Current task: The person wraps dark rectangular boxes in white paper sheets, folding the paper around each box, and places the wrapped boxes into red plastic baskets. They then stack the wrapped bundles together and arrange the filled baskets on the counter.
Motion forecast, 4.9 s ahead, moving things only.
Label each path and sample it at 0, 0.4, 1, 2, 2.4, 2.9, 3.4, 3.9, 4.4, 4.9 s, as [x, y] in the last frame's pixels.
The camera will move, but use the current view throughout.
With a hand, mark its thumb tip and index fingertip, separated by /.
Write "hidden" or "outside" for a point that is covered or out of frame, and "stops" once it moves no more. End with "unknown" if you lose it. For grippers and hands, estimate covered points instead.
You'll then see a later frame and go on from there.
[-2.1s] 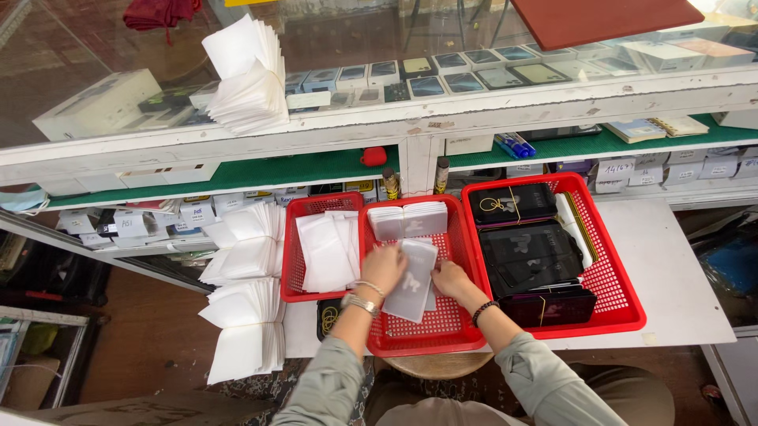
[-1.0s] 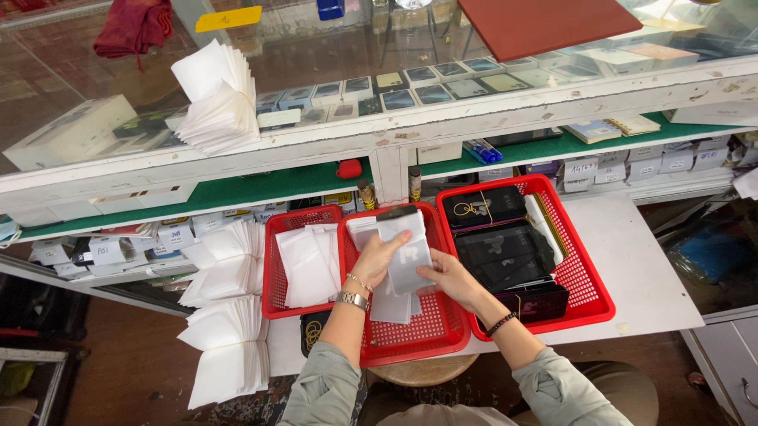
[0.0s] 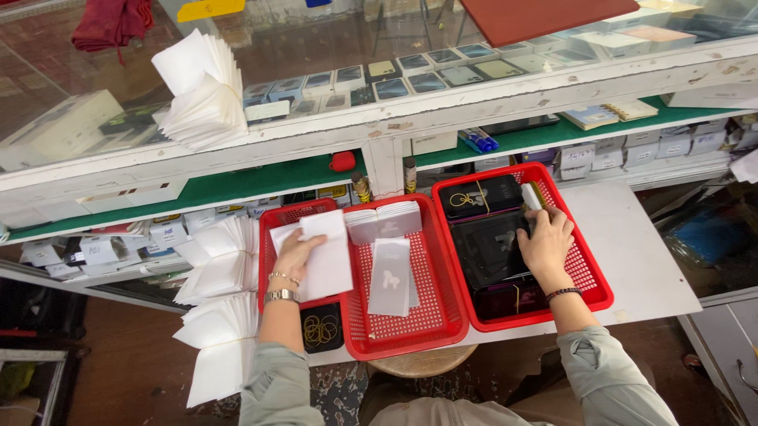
white paper sleeve: [326, 254] [307, 270] [307, 270] [307, 270] [307, 270] [307, 270] hidden hidden hidden hidden
white paper sleeve: [390, 277] [390, 277] [399, 276] [419, 273] [432, 282] [420, 282] [312, 263] [309, 277] stops
black phone back panel: [390, 277] [390, 277] [399, 273] [415, 260] [458, 230] [523, 244] [514, 255] stops
white paper sleeve: hidden hidden hidden [428, 336] [428, 336] [428, 336] [428, 336] [403, 293] [417, 276] [433, 274]
black phone back panel: hidden hidden hidden hidden hidden hidden [402, 291] [401, 286] [408, 269] [428, 258]
left hand: [326, 237]/[311, 227] [362, 247]/[362, 243] [395, 262]/[389, 261] [424, 252]/[421, 247] [450, 270]/[445, 268] [420, 247]/[423, 254] [315, 248]/[298, 236] [404, 288]/[386, 267] [399, 238]/[404, 236] [436, 252]/[436, 253]
right hand: [518, 231]/[531, 210] [407, 250]/[407, 245] [408, 270]/[418, 260] [440, 247]/[438, 235] [469, 217]/[469, 219] [556, 225]/[560, 206] [445, 243]/[439, 239] [410, 270]/[407, 272] [412, 266]/[404, 258] [443, 237]/[442, 229]

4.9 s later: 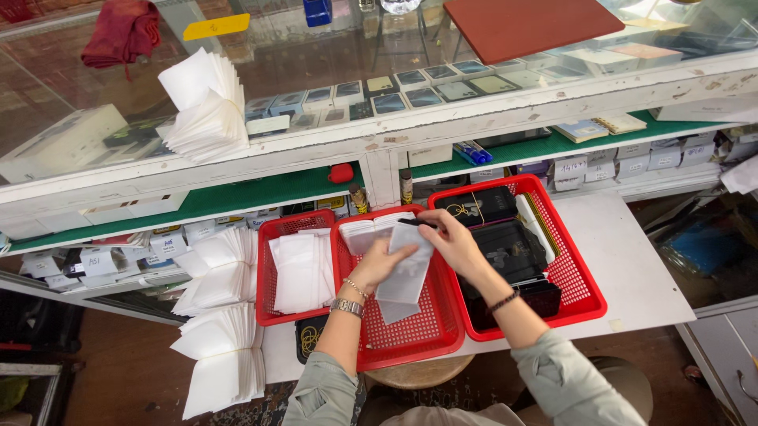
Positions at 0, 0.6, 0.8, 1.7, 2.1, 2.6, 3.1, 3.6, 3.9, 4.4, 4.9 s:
white paper sleeve: [405, 264] [421, 276] [414, 260] [304, 274] [304, 274] [304, 274] [304, 274] [304, 274] [304, 274] hidden hidden
black phone back panel: [407, 253] [500, 237] [489, 249] [490, 253] [490, 253] [490, 253] [490, 253] hidden hidden hidden hidden
white paper sleeve: [399, 311] [399, 311] [399, 311] [399, 311] [391, 291] [389, 256] [431, 282] [429, 273] [401, 259] [303, 273] [316, 269]
black phone back panel: hidden hidden hidden [381, 285] [392, 291] [389, 255] [438, 263] [497, 252] [499, 251] [499, 251] hidden
left hand: [415, 247]/[416, 250] [431, 261]/[428, 266] [414, 242]/[418, 244] [337, 253]/[339, 246] [392, 276]/[370, 272] [381, 230]/[389, 227] [438, 270]/[438, 270] [421, 248]/[425, 250] [395, 236]/[396, 236] [331, 234]/[281, 220] [505, 289]/[493, 226]
right hand: [422, 233]/[422, 226] [535, 212]/[541, 205] [509, 232]/[532, 210] [379, 299]/[401, 259] [390, 287]/[407, 268] [400, 280]/[394, 271] [443, 241]/[443, 232] [514, 246]/[530, 220] [413, 271]/[414, 279] [442, 261]/[441, 262] [547, 228]/[557, 232]

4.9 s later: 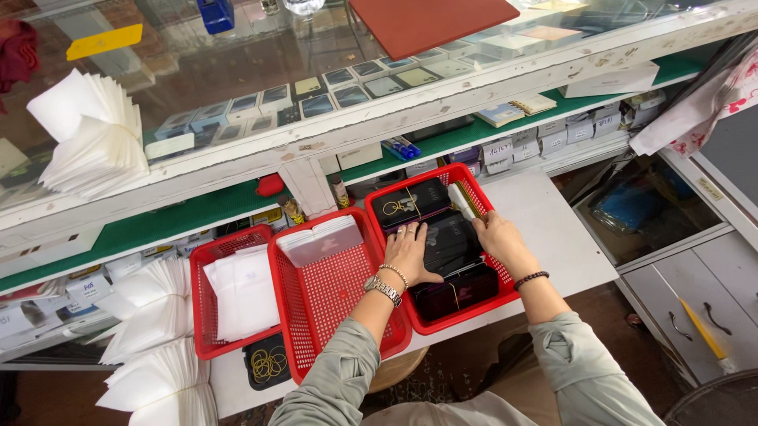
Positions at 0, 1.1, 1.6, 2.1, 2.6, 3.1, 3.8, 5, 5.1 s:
stack of black phone back panels: [450, 244] [431, 209] [458, 220] [451, 233] [445, 240] [437, 216] [433, 224] [398, 230] [402, 228]
left hand: [442, 282]/[424, 221] [453, 236]/[420, 209] [448, 255]/[420, 224] [448, 264]/[421, 227] [447, 267]/[419, 229] [450, 242]/[415, 205] [461, 236]/[417, 207] [409, 204]/[390, 228] [413, 202]/[390, 231]
right hand: [474, 215]/[486, 218] [434, 215]/[436, 195] [490, 209]/[477, 225] [478, 219]/[483, 218] [459, 228]/[489, 205] [444, 218]/[444, 194] [438, 221]/[448, 186] [432, 247]/[432, 203] [429, 247]/[433, 202]

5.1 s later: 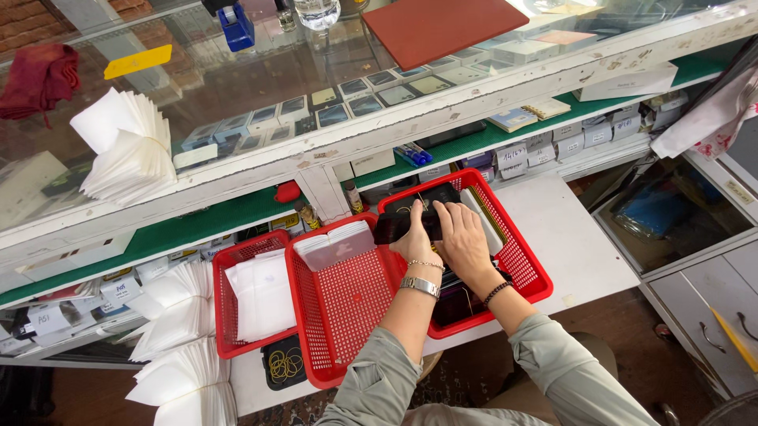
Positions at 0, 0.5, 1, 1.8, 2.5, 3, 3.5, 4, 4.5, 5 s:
stack of black phone back panels: [409, 226] [398, 228] [368, 237] [348, 251] [356, 273] [339, 277] [360, 280] [393, 250] [442, 261] [452, 240]
yellow rubber band: hidden hidden hidden [377, 201] [385, 239] [360, 268] [375, 264] [403, 233] [451, 255] [461, 238]
left hand: [420, 201]/[399, 230] [407, 217]/[403, 194] [394, 242]/[369, 208] [362, 244]/[361, 230] [372, 270]/[380, 248] [358, 266]/[361, 244] [358, 264]/[386, 259] [406, 261]/[423, 257] [441, 260]/[447, 279] [409, 227]/[403, 221]
right hand: [436, 245]/[438, 201] [410, 266]/[405, 249] [421, 226]/[381, 247] [379, 205]/[380, 203] [388, 206]/[384, 212] [366, 276]/[361, 285] [392, 251]/[386, 241] [421, 223]/[413, 222] [458, 225]/[451, 219] [473, 221]/[469, 218]

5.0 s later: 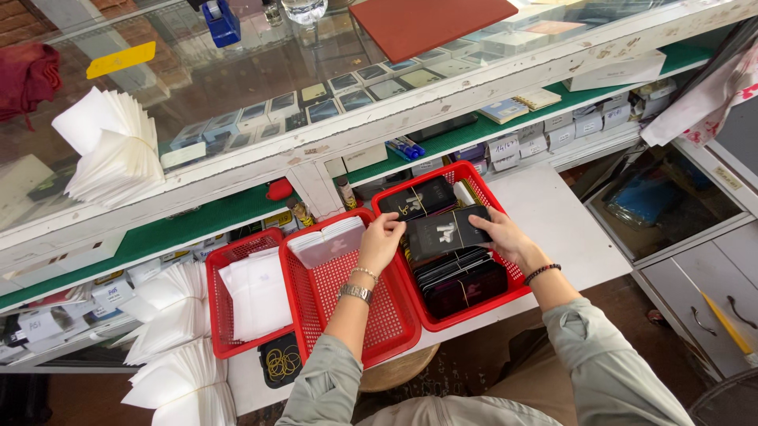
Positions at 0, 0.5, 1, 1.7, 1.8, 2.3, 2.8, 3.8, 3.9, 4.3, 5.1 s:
stack of black phone back panels: [449, 233] [456, 250] [458, 246] [404, 238] stops
bundle of white paper sleeves: [326, 241] [326, 241] [326, 241] [326, 241] [326, 241] [333, 244] [351, 246] [347, 271] [345, 271] [352, 269] [329, 267]
yellow rubber band: [457, 231] [460, 253] [457, 250] [438, 230] stops
yellow rubber band: hidden hidden hidden hidden hidden hidden hidden [328, 275] [326, 275] [342, 227] [392, 212]
left hand: [405, 222]/[399, 216] [450, 281]/[431, 239] [443, 286]/[430, 235] [341, 248]/[328, 238] [313, 254]/[299, 245] [316, 254]/[311, 234] [343, 280]/[329, 265] [345, 288]/[351, 271] [344, 288]/[346, 269] [349, 289]/[349, 261] [323, 283]/[326, 265]
right hand: [469, 214]/[464, 211] [466, 244]/[473, 220] [466, 236]/[463, 222] [444, 201]/[458, 179] [430, 201]/[441, 180] [364, 237]/[364, 227] [345, 238]/[348, 232] [339, 277]/[346, 272] [338, 278]/[344, 275] [336, 216]/[331, 227] [387, 198]/[392, 189]

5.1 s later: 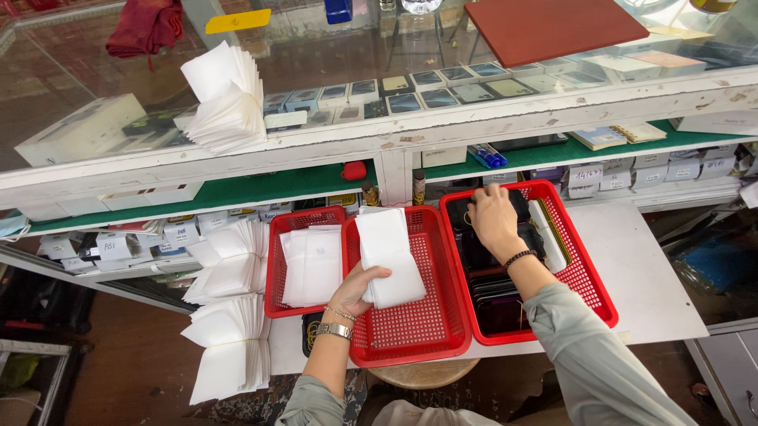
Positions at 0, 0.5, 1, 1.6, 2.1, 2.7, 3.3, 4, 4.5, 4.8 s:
bundle of white paper sleeves: [390, 257] [393, 251] [397, 252] [394, 250] [410, 248] [466, 232] [428, 242] [316, 244] [316, 261] [316, 261]
few sleeved black panels: hidden hidden hidden hidden [396, 252] [400, 242] [405, 283] [397, 273] stops
left hand: [388, 271]/[390, 253] [405, 262]/[398, 245] [408, 266]/[399, 247] [396, 259]/[390, 244] [389, 257]/[381, 242] [391, 256]/[393, 239] [400, 246]/[408, 246] [312, 239]/[300, 235] [359, 247]/[356, 236] [389, 261]/[367, 244]
right hand: [467, 202]/[475, 194] [391, 248]/[404, 232] [393, 247]/[410, 234] [394, 246]/[420, 223] [412, 242]/[411, 236] [452, 227]/[450, 223] [418, 231]/[403, 233] [398, 237]/[396, 235] [388, 286]/[416, 252] [406, 268]/[413, 246]

